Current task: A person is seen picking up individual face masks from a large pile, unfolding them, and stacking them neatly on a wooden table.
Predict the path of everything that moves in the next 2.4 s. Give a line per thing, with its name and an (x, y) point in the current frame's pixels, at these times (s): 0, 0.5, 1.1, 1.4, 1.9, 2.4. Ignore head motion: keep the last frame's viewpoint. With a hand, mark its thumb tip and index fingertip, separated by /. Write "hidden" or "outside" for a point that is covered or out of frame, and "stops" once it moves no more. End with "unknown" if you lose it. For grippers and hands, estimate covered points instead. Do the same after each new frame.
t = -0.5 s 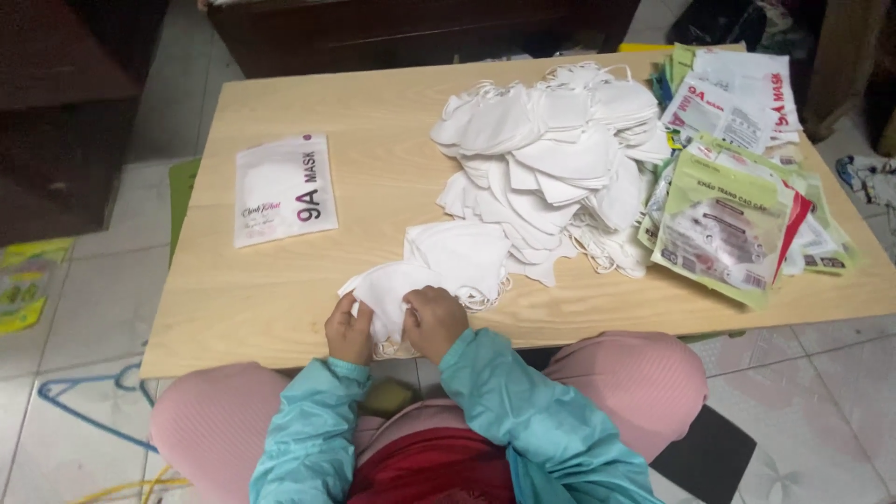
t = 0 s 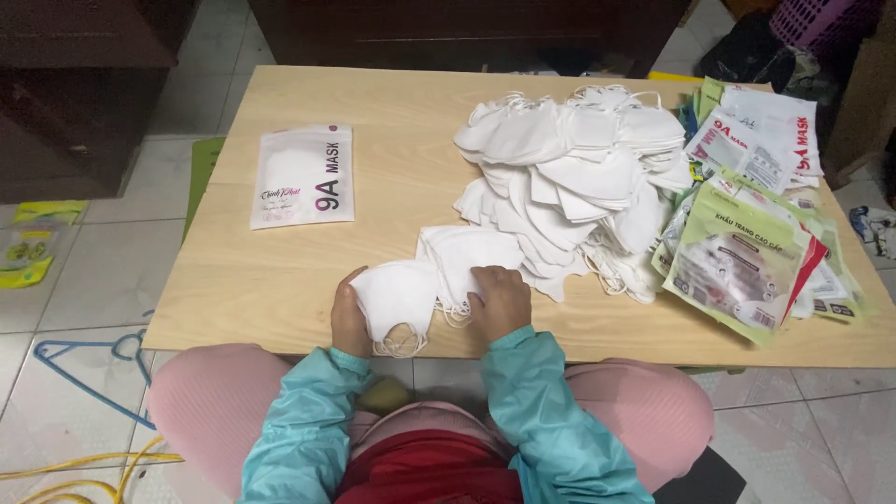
white face mask: (475, 258) (432, 263) (378, 279) (379, 282) hidden hidden
white face mask: hidden (470, 250) (470, 250) (465, 251) (394, 281) (382, 283)
left hand: (344, 288)/(363, 268) (359, 286)/(381, 279) (343, 287)/(346, 281) (352, 291)/(326, 258) (347, 286)/(362, 277) (353, 287)/(341, 263)
right hand: (471, 296)/(473, 271) (437, 287)/(434, 278) (460, 290)/(459, 264) (475, 280)/(472, 271) (413, 303)/(408, 294) (440, 293)/(449, 267)

